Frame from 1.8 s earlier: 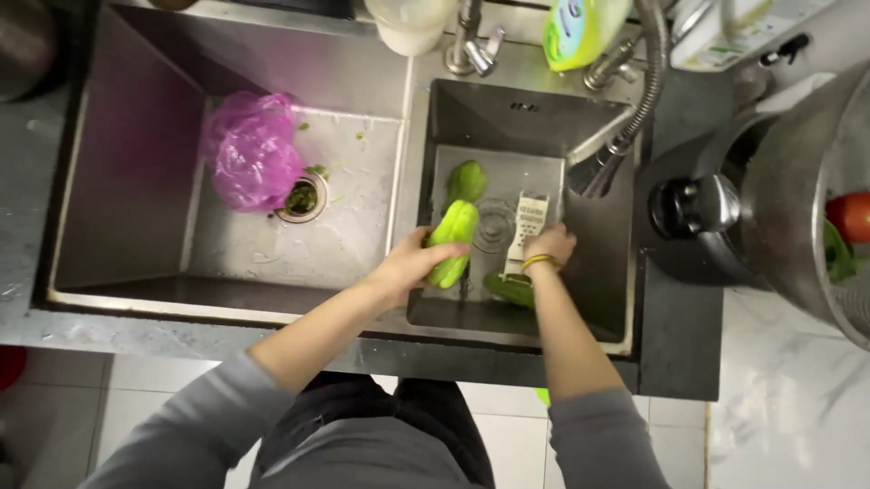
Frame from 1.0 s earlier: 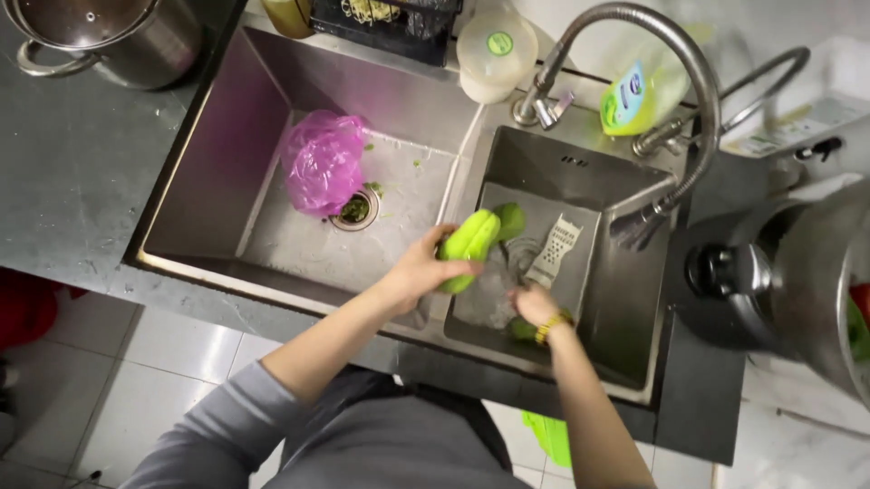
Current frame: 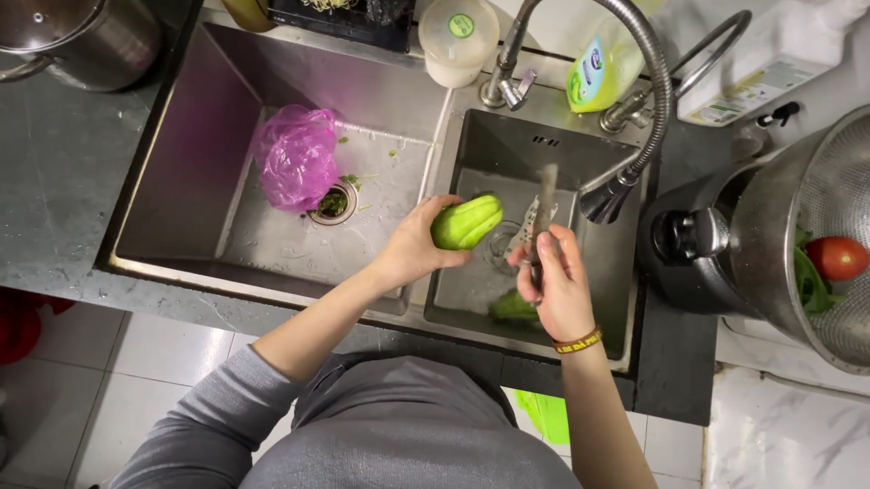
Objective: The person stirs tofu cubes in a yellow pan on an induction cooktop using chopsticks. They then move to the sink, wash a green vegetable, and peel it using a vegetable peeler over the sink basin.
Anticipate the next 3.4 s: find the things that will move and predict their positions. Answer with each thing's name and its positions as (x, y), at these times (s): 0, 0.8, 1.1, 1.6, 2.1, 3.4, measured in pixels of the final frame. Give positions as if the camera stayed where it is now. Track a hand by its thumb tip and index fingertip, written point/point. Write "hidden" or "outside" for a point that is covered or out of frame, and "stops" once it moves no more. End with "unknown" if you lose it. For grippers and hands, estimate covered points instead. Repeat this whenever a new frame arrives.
green chayote: (466, 223) (484, 231) (484, 230) (483, 226) (491, 225) (454, 224)
small kitchen knife: (541, 221) (528, 230) (521, 231) (518, 233) (524, 232) (475, 250)
left hand: (473, 261)/(463, 203) (479, 266)/(485, 206) (477, 263)/(484, 204) (471, 258)/(485, 197) (477, 258)/(498, 196) (447, 254)/(465, 196)
right hand: (548, 236)/(541, 226) (517, 249)/(519, 216) (513, 250)/(520, 215) (521, 247)/(524, 211) (533, 246)/(534, 207) (520, 233)/(525, 276)

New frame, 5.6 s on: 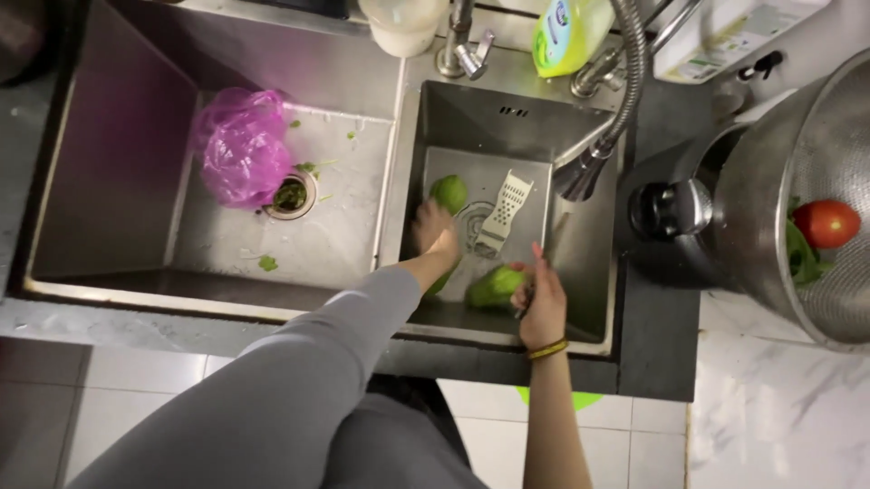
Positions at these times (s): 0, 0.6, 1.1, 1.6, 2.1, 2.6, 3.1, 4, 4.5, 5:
green chayote: (447, 194) (484, 201) (376, 203) (248, 200) (225, 202) (207, 218) (256, 239) (443, 235) (437, 218) (437, 218)
green chayote: (495, 287) (495, 287) (495, 287) (495, 287) (495, 287) (495, 287) (495, 287) (495, 287) (479, 282) (439, 190)
small kitchen knife: (541, 265) (527, 253) (403, 229) (273, 205) (275, 182) (302, 186) (371, 236) (561, 288) (564, 278) (469, 266)
left hand: (454, 222)/(445, 208) (496, 184)/(459, 179) (355, 166)/(384, 179) (227, 172)/(283, 178) (217, 167)/(277, 178) (216, 172)/(271, 186) (262, 185)/(264, 205) (470, 257)/(481, 227) (489, 309)/(487, 267) (414, 183)/(414, 184)
right hand: (541, 260)/(530, 249) (525, 265)/(514, 261) (414, 240)/(432, 192) (297, 216)/(301, 163) (301, 200)/(305, 159) (322, 177)/(312, 165) (371, 203)/(355, 217) (546, 294)/(562, 274) (546, 293)/(555, 272) (480, 279)/(483, 244)

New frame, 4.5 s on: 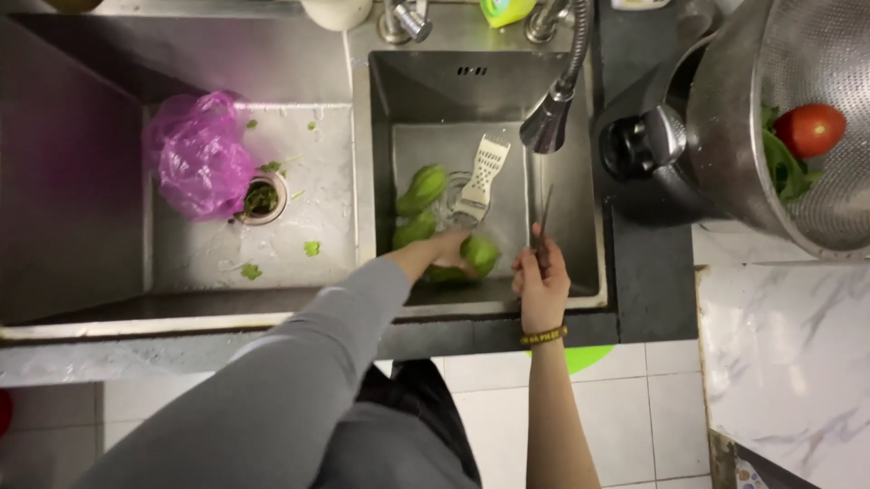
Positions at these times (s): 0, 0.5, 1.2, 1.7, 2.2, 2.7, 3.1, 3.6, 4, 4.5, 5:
green chayote: (413, 232) (413, 232) (413, 232) (413, 232) (413, 232) (413, 232) (413, 232) (413, 232) (413, 232) (410, 208) (453, 215)
green chayote: (469, 255) (390, 171) (217, 184) (181, 192) (120, 218) (305, 211) (429, 246) (447, 238) (446, 231) stops
small kitchen knife: (542, 234) (367, 281) outside outside (97, 306) (464, 215) (510, 211) (500, 226) (491, 239) stops
left hand: (480, 280)/(473, 238) (364, 160)/(370, 163) (183, 174)/(234, 177) (162, 168)/(224, 177) (131, 178)/(214, 187) (384, 229)/(345, 158) (455, 258)/(447, 210) (447, 278)/(466, 242) (469, 238)/(465, 218) (427, 242)/(400, 195) (465, 232)/(439, 199)
right hand: (529, 253)/(535, 230) (452, 248)/(449, 212) (237, 196)/(238, 146) (237, 193)/(224, 154) (268, 208)/(260, 198) (473, 205)/(471, 212) (502, 236)/(509, 226) (464, 190)/(467, 171) (466, 177)/(486, 173) (469, 189)/(476, 183) (490, 195)/(500, 188)

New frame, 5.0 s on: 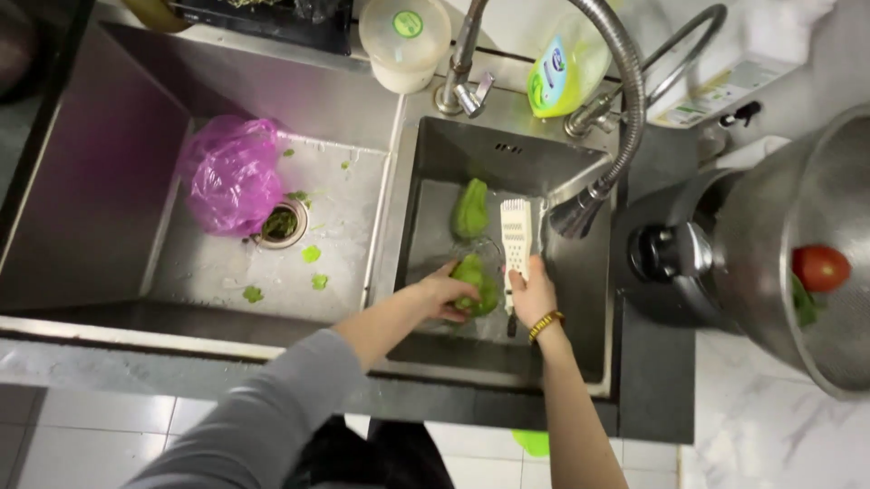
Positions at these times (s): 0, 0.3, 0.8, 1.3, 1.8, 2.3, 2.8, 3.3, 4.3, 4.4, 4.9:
green chayote: (469, 283) (472, 289) (448, 260) (449, 278) (437, 270) (414, 274) (389, 263) (387, 295) (417, 285) (417, 283) (400, 260)
cream grater-style vegetable peeler: (517, 250) (572, 219) (559, 240) (518, 248) (480, 245) (455, 235) (417, 198) (514, 144) (454, 204) (455, 204) (515, 179)
left hand: (478, 301)/(456, 263) (482, 322)/(475, 290) (437, 234)/(461, 255) (439, 242)/(469, 265) (431, 234)/(451, 256) (407, 231)/(427, 257) (369, 227)/(397, 255) (363, 269)/(409, 280) (400, 239)/(437, 275) (398, 246)/(434, 273) (373, 241)/(409, 262)
right hand: (511, 272)/(520, 267) (554, 244)/(578, 228) (527, 238)/(557, 208) (524, 214)/(521, 205) (490, 208)/(471, 199) (468, 189)/(448, 193) (435, 145)/(417, 154) (499, 113)/(494, 123) (462, 153)/(455, 160) (474, 149)/(465, 160) (510, 143)/(516, 145)

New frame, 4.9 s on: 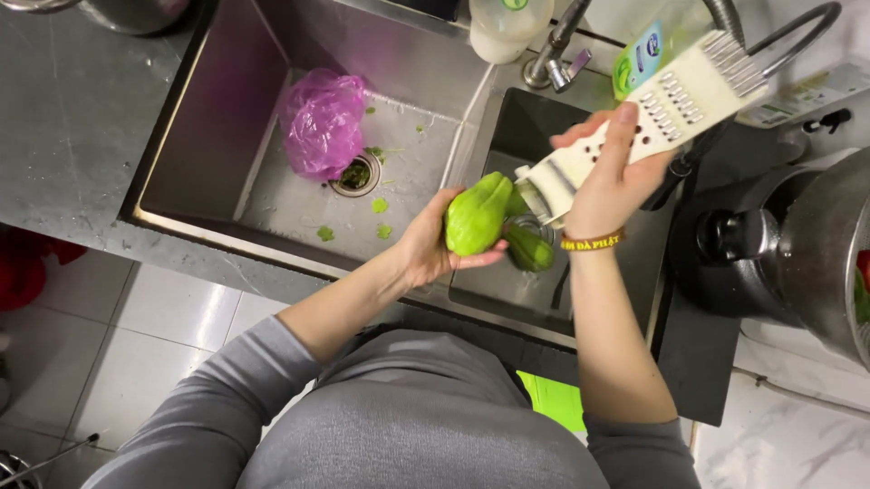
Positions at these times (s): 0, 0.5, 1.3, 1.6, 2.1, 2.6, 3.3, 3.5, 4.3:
green chayote: (477, 215) (476, 241) (452, 237) (476, 232) (476, 251) (471, 227) (477, 257) (479, 235) (490, 240)
cream grater-style vegetable peeler: (639, 130) (542, 160) (634, 93) (601, 133) (650, 149) (654, 138) (643, 135) (661, 132) (656, 153)
left hand: (468, 189)/(494, 213) (475, 197)/(500, 225) (443, 213)/(478, 241) (468, 194)/(501, 223) (471, 211)/(500, 247) (464, 194)/(498, 224) (478, 217)/(499, 251) (473, 198)/(504, 232) (486, 214)/(527, 237)
right hand: (621, 109)/(622, 113) (555, 120)/(546, 135) (619, 76)/(639, 67) (588, 112)/(604, 107) (626, 125)/(643, 124) (642, 111)/(648, 114) (644, 102)/(651, 99) (645, 107)/(662, 96) (669, 121)/(671, 114)

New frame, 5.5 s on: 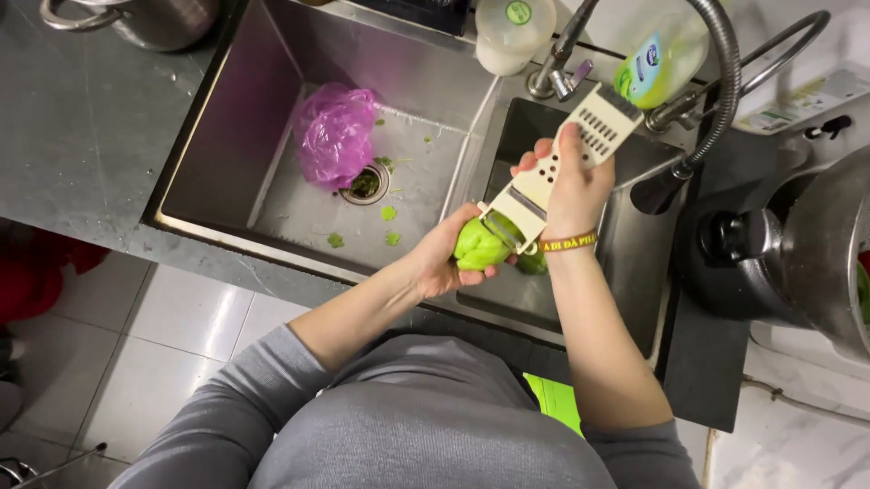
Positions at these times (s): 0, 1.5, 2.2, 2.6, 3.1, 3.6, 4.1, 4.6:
green chayote: (483, 242) (489, 224) (484, 242) (472, 244) (463, 238) (469, 232) (481, 239) (478, 251)
cream grater-style vegetable peeler: (561, 168) (640, 153) (562, 172) (657, 136) (549, 159) (677, 124) (596, 149) (562, 167)
left hand: (487, 208)/(508, 240) (493, 200)/(500, 207) (498, 198)/(512, 219) (473, 217)/(501, 223) (472, 203)/(494, 227) (465, 206)/(493, 231) (479, 211)/(502, 226) (479, 214)/(500, 237)
right hand: (570, 126)/(571, 137) (647, 117)/(657, 117) (575, 130)/(587, 130) (673, 95)/(694, 89) (556, 113)/(546, 131) (696, 83)/(710, 70) (629, 91)/(647, 98) (579, 119)/(571, 130)

